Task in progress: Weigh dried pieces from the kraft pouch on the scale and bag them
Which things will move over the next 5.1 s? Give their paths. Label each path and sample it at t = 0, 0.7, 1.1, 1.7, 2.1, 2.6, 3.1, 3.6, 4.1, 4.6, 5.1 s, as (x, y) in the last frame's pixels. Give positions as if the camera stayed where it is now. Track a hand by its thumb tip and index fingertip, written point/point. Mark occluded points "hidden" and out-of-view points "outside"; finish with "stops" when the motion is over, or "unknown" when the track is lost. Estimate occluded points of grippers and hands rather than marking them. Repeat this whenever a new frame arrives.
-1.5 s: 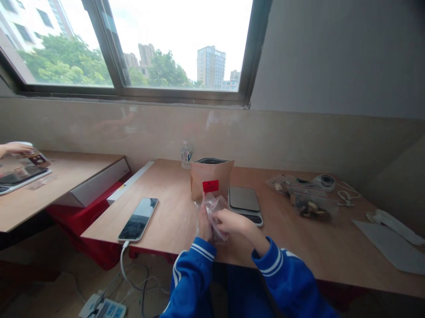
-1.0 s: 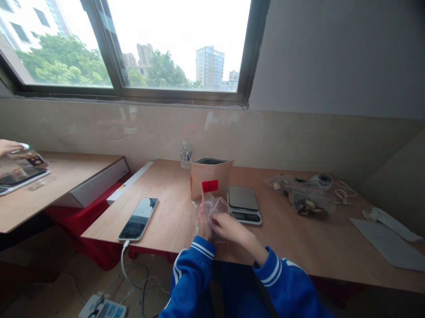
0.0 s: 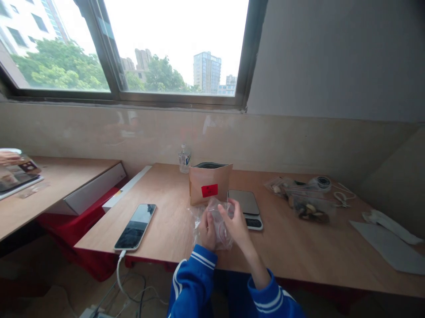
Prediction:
clear zip bag: (218, 223) (269, 244) (256, 246) (222, 234) stops
clear zip bag: (311, 209) (311, 209) (311, 209) (311, 209) (312, 209) (311, 208) (279, 232) (248, 231) (232, 225) (234, 226) (240, 231)
pale dried pieces: hidden hidden hidden hidden hidden hidden (273, 232) (247, 223) (231, 219) (233, 222) (239, 227)
left hand: (210, 214)/(213, 206) (246, 220)/(248, 221) (227, 212)/(228, 215) (207, 213)/(194, 200) (220, 231)/(220, 217) (215, 226)/(219, 226) (260, 245)/(263, 243) (248, 237)/(248, 233) (244, 243)/(247, 237) (238, 235)/(244, 245) (241, 236)/(240, 251)
right hand: (224, 203)/(227, 198) (271, 214)/(258, 217) (261, 216)/(249, 219) (291, 217)/(302, 211) (292, 218)/(302, 215) (296, 212)/(296, 210) (299, 233)/(301, 235) (256, 246)/(251, 247) (243, 238)/(241, 233) (244, 236)/(242, 241) (246, 239)/(245, 244)

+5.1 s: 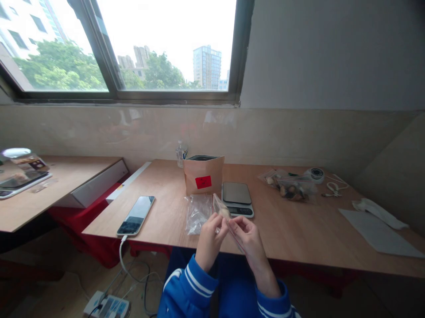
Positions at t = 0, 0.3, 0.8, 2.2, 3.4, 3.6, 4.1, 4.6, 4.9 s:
clear zip bag: (224, 215) (240, 215) (231, 218) (205, 205) (203, 200) stops
pale dried pieces: (224, 212) (232, 221) (225, 221) hidden (204, 156) (204, 157) hidden hidden hidden
left hand: (226, 220)/(225, 232) (220, 221)/(218, 235) (216, 217)/(222, 216) (198, 198)/(207, 194) (195, 198)/(201, 194) stops
right hand: (229, 221)/(230, 226) (266, 212)/(266, 216) (254, 213)/(254, 215) (202, 199)/(200, 195) (204, 154)/(200, 152) (202, 158)/(199, 156) (202, 160)/(197, 156) (198, 161)/(203, 162) (204, 159)/(201, 161)

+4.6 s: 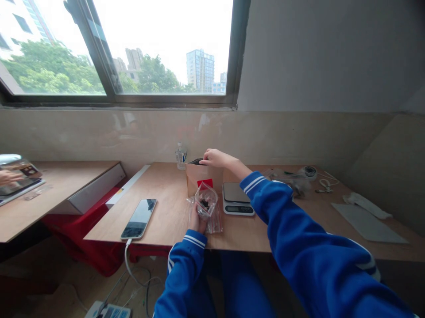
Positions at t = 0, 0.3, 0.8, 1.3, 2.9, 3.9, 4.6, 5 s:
brown and tan dried pieces: (204, 203) (204, 204) (204, 204) (204, 203) hidden (206, 198) (210, 155) (208, 158)
right hand: (201, 162)/(206, 163) (207, 160)/(203, 162) (209, 159)/(208, 156) (201, 162)/(202, 151) unknown

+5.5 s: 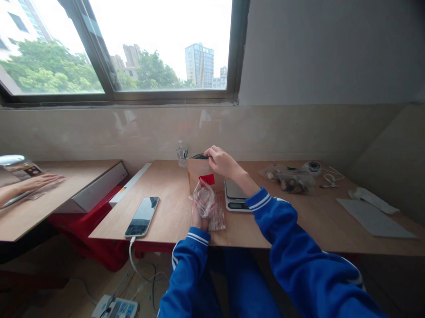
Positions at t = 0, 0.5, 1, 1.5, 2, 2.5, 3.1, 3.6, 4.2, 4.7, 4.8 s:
clear zip bag: (204, 198) (207, 202) (209, 201) (209, 199) (210, 201) (227, 201) (205, 208) stops
small dark dried piece: hidden hidden hidden hidden hidden (257, 169) (257, 169) (242, 162) (214, 150) hidden hidden
left hand: (197, 197)/(201, 192) (200, 197)/(210, 195) (201, 197)/(210, 194) (200, 196)/(204, 191) (201, 195)/(208, 190) (219, 201)/(218, 199) (196, 196)/(190, 192) (216, 215)/(218, 204) stops

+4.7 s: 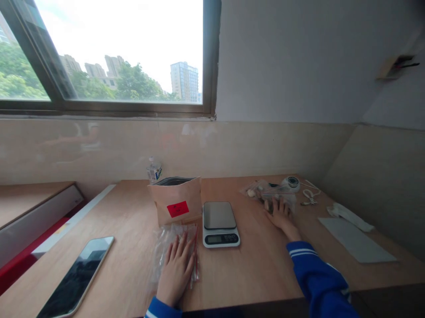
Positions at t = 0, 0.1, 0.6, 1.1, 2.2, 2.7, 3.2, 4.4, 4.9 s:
clear zip bag: (279, 202) (278, 204) (294, 210) (218, 273) (201, 269) (232, 260) (187, 239) (181, 245) (181, 242)
brown and tan dried pieces: hidden hidden hidden hidden hidden (228, 255) (188, 239) (181, 244) (186, 202)
left hand: (190, 255)/(194, 237) (191, 255)/(194, 238) (180, 252)/(186, 243) (209, 262)/(206, 267) (216, 272)/(217, 282) (200, 257)/(208, 255) (174, 229)/(183, 221) (178, 228)/(184, 221) (169, 230)/(181, 227)
right hand: (264, 205)/(272, 196) (268, 209)/(273, 199) (285, 211)/(293, 205) (232, 240)/(225, 231) (226, 261)/(219, 255) (254, 245)/(246, 239) (201, 240)/(193, 234) (181, 237)/(179, 230) (184, 196)/(185, 187)

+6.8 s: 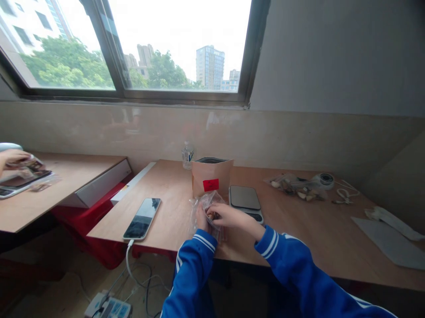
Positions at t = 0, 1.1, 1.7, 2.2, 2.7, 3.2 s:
clear zip bag: (210, 212) (214, 211) (212, 213) (211, 215) (217, 209) (239, 206)

